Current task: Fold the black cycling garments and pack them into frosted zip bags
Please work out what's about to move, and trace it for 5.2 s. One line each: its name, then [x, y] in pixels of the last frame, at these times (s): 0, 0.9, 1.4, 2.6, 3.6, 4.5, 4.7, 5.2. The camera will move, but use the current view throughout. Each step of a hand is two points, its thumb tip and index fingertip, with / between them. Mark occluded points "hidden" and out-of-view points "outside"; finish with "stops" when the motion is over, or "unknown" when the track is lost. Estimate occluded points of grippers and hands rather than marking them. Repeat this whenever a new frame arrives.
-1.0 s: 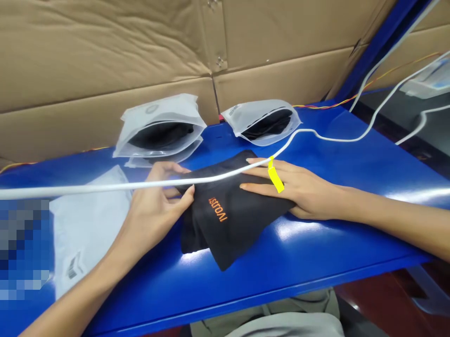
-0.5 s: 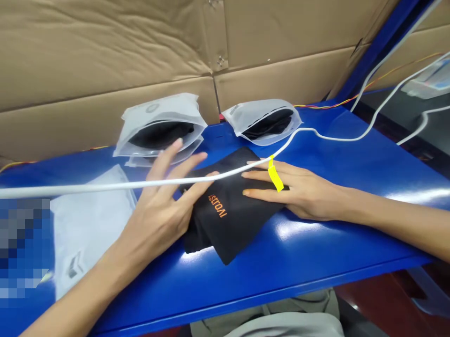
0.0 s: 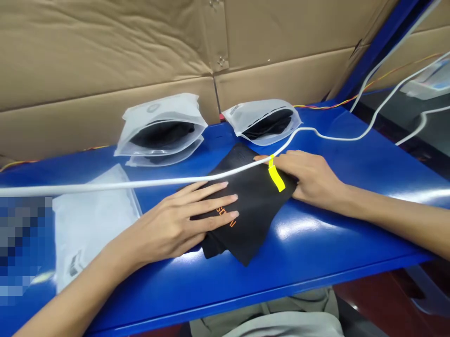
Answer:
black cycling garment with orange logo: [240, 203] [244, 200] [246, 194] [245, 200] [245, 201] [246, 195] [245, 211] [252, 228]
empty frosted zip bag: [94, 226] [94, 226] [94, 226] [94, 226] [94, 226] [105, 218] [138, 207] [148, 216]
left hand: [203, 224]/[235, 218] [227, 268]/[251, 214] [236, 266]/[256, 211] [233, 228]/[234, 206] [218, 211]/[229, 188] [191, 198]/[185, 168] [195, 201]/[199, 176] [208, 211]/[208, 216]
right hand: [279, 178]/[257, 166] [263, 190]/[271, 165] [265, 187]/[262, 149] [269, 203]/[246, 185] [263, 235]/[244, 207] [280, 195]/[259, 189] [276, 213]/[260, 204] [279, 223]/[268, 216]

